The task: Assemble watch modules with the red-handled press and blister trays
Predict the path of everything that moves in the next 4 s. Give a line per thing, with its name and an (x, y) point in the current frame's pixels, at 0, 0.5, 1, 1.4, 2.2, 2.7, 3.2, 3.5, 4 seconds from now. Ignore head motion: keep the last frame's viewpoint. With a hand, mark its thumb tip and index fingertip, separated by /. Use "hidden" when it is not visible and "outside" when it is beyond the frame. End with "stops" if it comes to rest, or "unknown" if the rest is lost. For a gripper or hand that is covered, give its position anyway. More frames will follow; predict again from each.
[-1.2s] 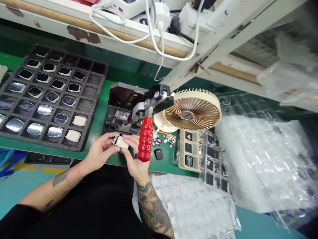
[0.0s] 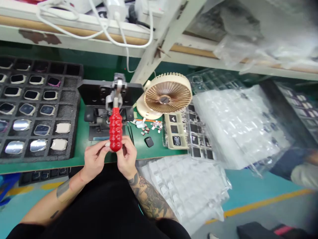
red-handled press lever: (116, 130) (116, 130) (116, 130) (116, 130) (116, 130) (116, 130) (116, 130) (125, 131) (118, 127)
smartwatch module: (108, 144) (117, 151) (117, 149) (115, 142) (120, 145) (111, 147) (104, 144) (101, 155) (91, 153)
left hand: (109, 146)/(113, 141) (116, 152)/(114, 147) (118, 151)/(117, 145) (115, 144)/(112, 139) (120, 148)/(117, 145) (118, 149)/(115, 146) (107, 144)/(110, 138) (102, 153)/(107, 145) (94, 158)/(98, 141)
right hand: (117, 144)/(114, 144) (120, 153)/(119, 149) (180, 120)/(178, 117) (176, 119)/(173, 120) (131, 146)/(131, 143) (121, 147)/(119, 145) (130, 146)/(131, 136) (111, 135)/(108, 121) (113, 138)/(104, 129)

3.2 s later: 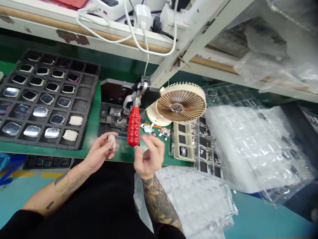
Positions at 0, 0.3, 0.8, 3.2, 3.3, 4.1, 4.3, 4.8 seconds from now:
black tweezers: (138, 137) (138, 137) hidden hidden hidden (144, 159) (139, 157) (153, 156)
smartwatch module: (112, 141) (107, 150) (100, 147) hidden hidden hidden hidden hidden
smartwatch module: (68, 88) (68, 88) (68, 88) (71, 88) (67, 84) (117, 143) (118, 144) (119, 140)
left hand: (115, 141)/(118, 136) (110, 149)/(114, 143) (102, 152)/(107, 137) (73, 87)/(68, 89) (68, 85)/(65, 87) (120, 145)/(118, 139) (122, 146)/(120, 139) (122, 142)/(121, 132)
right hand: (138, 146)/(142, 137) (126, 131)/(125, 118) (122, 136)/(114, 127) (138, 143)/(136, 134) (139, 144)/(134, 139) (134, 155)/(134, 151) (129, 153)/(129, 149) (144, 153)/(146, 149)

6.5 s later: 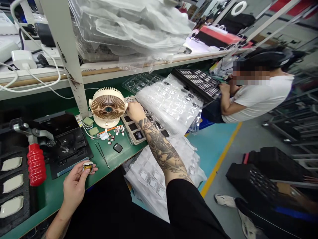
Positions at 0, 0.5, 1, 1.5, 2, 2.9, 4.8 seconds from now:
smartwatch module: (88, 167) (89, 167) (90, 167) (86, 169) (87, 167) (90, 164) (51, 179)
cream watch back cover: hidden hidden hidden hidden hidden (140, 164) (55, 177)
left hand: (89, 167)/(89, 161) (90, 168)/(88, 163) (93, 168)/(94, 164) (91, 168)/(92, 167) (91, 169)/(88, 165) (92, 168)/(87, 156) (59, 182)/(57, 175)
right hand: (128, 108)/(126, 109) (131, 106)/(128, 106) (99, 158)/(97, 159) (91, 174)/(85, 165) (99, 177)/(96, 167) (141, 166)/(143, 162) unknown

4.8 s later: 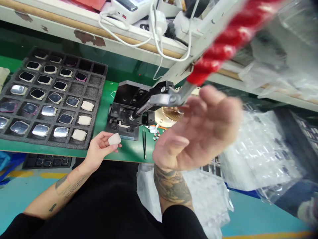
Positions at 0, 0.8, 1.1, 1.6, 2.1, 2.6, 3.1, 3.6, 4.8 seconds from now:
red-handled press lever: (234, 40) (234, 40) (234, 40) (234, 40) (166, 136) (150, 129) stops
black tweezers: (144, 144) (144, 144) (144, 144) (144, 144) (144, 144) (150, 149) (156, 155) (149, 155) (149, 151)
smartwatch module: (124, 124) (125, 128) (116, 124) (94, 113) (91, 94) stops
smartwatch module: (114, 139) (138, 139) (142, 140) (116, 126) hidden hidden hidden hidden hidden
smartwatch module: (72, 102) (72, 102) (72, 102) (72, 102) (74, 100) (75, 98) (127, 144) (127, 143) (123, 142)
left hand: (118, 146)/(114, 138) (121, 132)/(124, 127) (119, 131)/(124, 128) (92, 115)/(93, 107) (77, 90)/(82, 89) (72, 97)/(73, 96) (130, 145)/(129, 138) (129, 146)/(129, 136) (124, 137)/(121, 131)

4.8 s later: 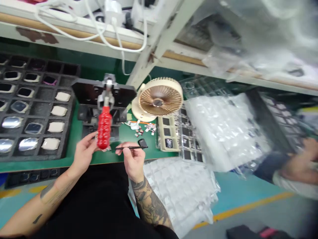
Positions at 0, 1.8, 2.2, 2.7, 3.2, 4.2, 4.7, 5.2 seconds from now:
black tweezers: (131, 147) (127, 140) stops
smartwatch module: (99, 143) (109, 146) (109, 145) (111, 147) (108, 148) (108, 143) (113, 146) (101, 141)
cream watch back cover: hidden hidden hidden hidden hidden (151, 177) (151, 168) (102, 141)
left hand: (100, 138)/(100, 132) (111, 147)/(109, 140) (111, 147)/(108, 142) (114, 149)/(114, 149) (111, 148)/(112, 149) (114, 148)/(109, 135) (115, 151)/(112, 138) (100, 148)/(100, 133)
right hand: (124, 149)/(122, 146) (168, 109)/(167, 108) (180, 112)/(174, 110) (117, 147)/(114, 145) (110, 153)/(108, 143) (151, 182)/(153, 174) (152, 170)/(152, 165) (106, 146)/(102, 139)

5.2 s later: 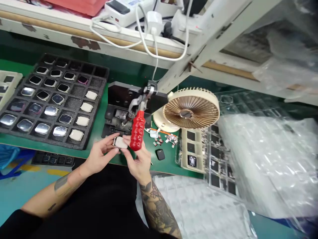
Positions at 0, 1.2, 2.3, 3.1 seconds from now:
red-handled press lever: (137, 131) hidden (149, 65) hidden
smartwatch module: hidden hidden (124, 129) (83, 133)
smartwatch module: (120, 142) (109, 140) (135, 143) (120, 127)
left hand: (119, 149)/(120, 134) (113, 148)/(108, 139) (117, 131)/(123, 129) (82, 136)/(83, 128)

